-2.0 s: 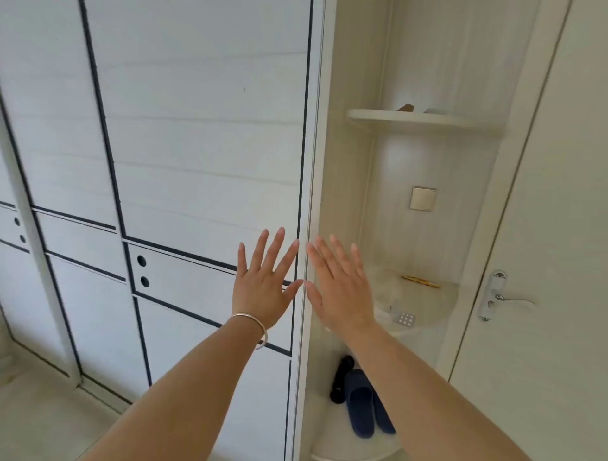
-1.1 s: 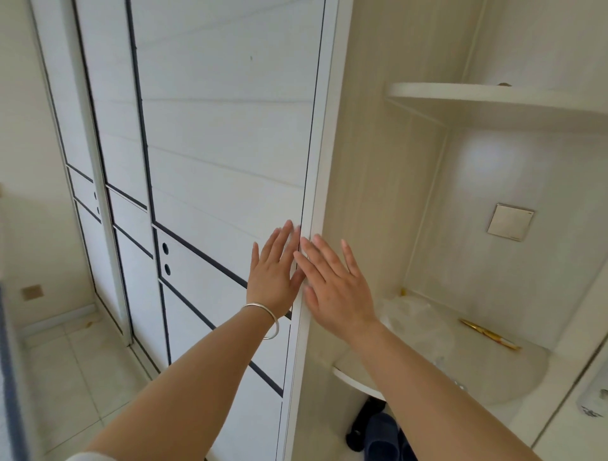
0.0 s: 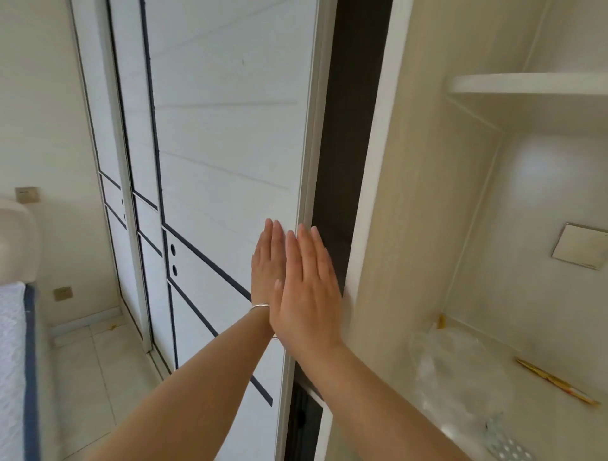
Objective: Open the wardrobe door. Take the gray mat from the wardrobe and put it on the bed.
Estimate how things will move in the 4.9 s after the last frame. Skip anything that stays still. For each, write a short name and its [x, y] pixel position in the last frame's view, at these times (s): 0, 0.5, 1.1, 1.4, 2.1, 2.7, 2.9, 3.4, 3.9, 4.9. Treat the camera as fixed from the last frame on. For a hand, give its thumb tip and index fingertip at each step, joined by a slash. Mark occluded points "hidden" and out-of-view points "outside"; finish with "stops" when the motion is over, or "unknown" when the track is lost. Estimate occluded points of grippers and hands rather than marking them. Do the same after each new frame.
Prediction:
white sliding wardrobe door: [231, 185] [206, 175] [177, 169] [170, 164] [158, 160] [152, 157] [150, 156] [167, 222] stops
gray quilted mat with pale pink border: hidden [316, 263] [316, 263] [316, 263] [316, 263] [316, 263] [316, 263] [316, 263] [302, 272] [291, 293]
left hand: [302, 253]/[280, 222] [267, 235]/[237, 202] [222, 217]/[203, 191] [208, 209]/[191, 187] [187, 199]/[173, 181] [185, 198]/[176, 189] [181, 197]/[165, 174] [240, 222]/[240, 206] [266, 225]/[247, 245] [231, 231]/[232, 250]
right hand: [283, 275]/[295, 233] [245, 219]/[264, 219] [199, 198]/[224, 196] [189, 193]/[210, 189] [171, 185]/[186, 188] [167, 182]/[186, 181] [168, 184]/[184, 187] [238, 217]/[239, 221] [292, 237]/[297, 234] [301, 227]/[309, 224]

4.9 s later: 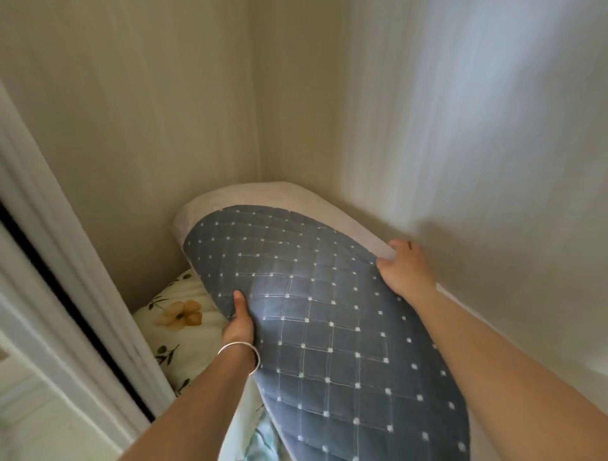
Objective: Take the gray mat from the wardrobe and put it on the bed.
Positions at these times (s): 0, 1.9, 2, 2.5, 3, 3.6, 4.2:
gray quilted mat with pale pink border: [337, 328] [377, 283] [384, 283] [223, 363] outside outside outside
right hand: [381, 259]/[389, 245] outside outside unknown

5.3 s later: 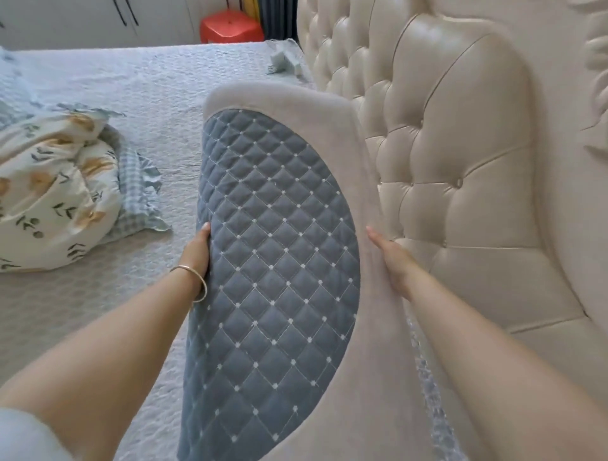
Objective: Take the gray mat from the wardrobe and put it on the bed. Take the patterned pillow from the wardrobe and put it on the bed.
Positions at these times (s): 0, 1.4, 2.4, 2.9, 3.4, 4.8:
gray quilted mat with pale pink border: [295, 276] [315, 228] [121, 387] hidden hidden hidden
left hand: [206, 219]/[217, 241] [277, 216]/[264, 223] unknown
right hand: [364, 220]/[364, 234] [341, 209]/[350, 204] outside unknown

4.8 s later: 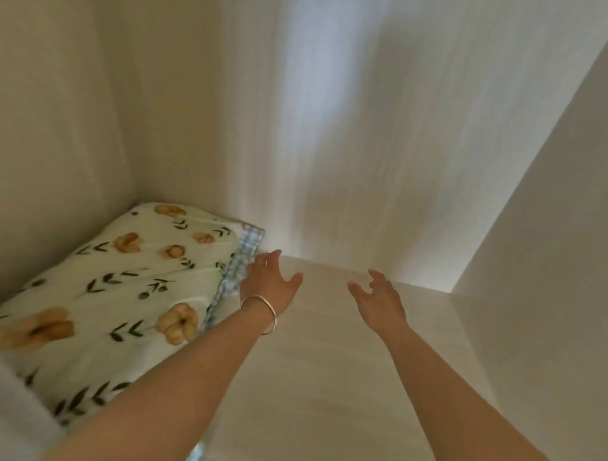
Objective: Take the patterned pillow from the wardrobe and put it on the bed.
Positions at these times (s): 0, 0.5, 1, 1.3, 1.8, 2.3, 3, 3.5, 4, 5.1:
floral patterned pillow: [123, 304] [123, 304] [148, 300] [182, 310] [291, 342] [322, 360] [336, 363] [368, 410] hidden hidden
left hand: [300, 270]/[276, 247] [143, 270]/[113, 263] [157, 287]/[138, 270] [179, 294]/[172, 276] [258, 299]/[223, 279] [282, 300]/[228, 304] [274, 290]/[256, 303] [216, 290]/[216, 311] unknown
right hand: [349, 280]/[369, 269] [183, 277]/[209, 268] [182, 293]/[209, 288] [226, 293]/[247, 276] [341, 324]/[352, 316] [352, 320]/[365, 333] [357, 307]/[359, 315] [402, 274]/[386, 282] [466, 294]/[386, 243] unknown

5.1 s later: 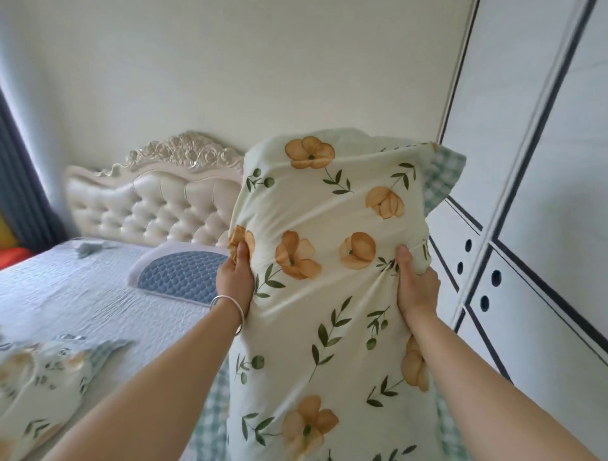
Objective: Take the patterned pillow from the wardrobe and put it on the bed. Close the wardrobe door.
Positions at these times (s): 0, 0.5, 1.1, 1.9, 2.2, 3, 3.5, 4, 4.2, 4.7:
floral patterned pillow: [328, 309] [309, 247] [268, 224] [240, 234] [229, 248] [230, 248] [236, 234] [236, 234] [236, 234] hidden
left hand: [241, 243]/[257, 263] [253, 214]/[261, 226] [213, 216]/[215, 231] [219, 231]/[201, 244] [216, 244]/[194, 259] [224, 252]/[203, 256] [224, 244]/[209, 243] [227, 234]/[211, 237] [231, 253]/[216, 260] [302, 365]/[305, 400]
right hand: [399, 242]/[395, 255] [340, 208]/[338, 216] [278, 191]/[277, 200] [238, 223]/[236, 224] [227, 238]/[225, 235] [247, 235]/[246, 239] [242, 232]/[239, 234] [226, 223]/[217, 222] [224, 232]/[209, 230] [261, 325]/[228, 336]

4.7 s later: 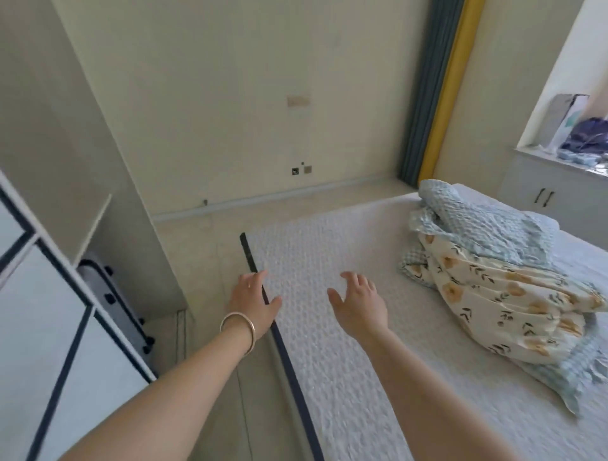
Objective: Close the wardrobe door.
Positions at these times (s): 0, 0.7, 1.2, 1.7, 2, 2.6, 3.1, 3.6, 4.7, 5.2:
white sliding wardrobe door: [43, 333] [43, 333] [43, 333] outside outside outside outside outside outside outside
left hand: [280, 292]/[264, 271] [158, 211]/[134, 195] [93, 154]/[77, 123] outside outside outside outside [12, 123]/outside [58, 115]/[44, 86] [74, 107]/[61, 83]
right hand: [330, 284]/[343, 268] [171, 202]/[172, 195] [82, 127]/[74, 127] outside outside outside outside outside [40, 89]/[52, 96] [57, 85]/[59, 95]

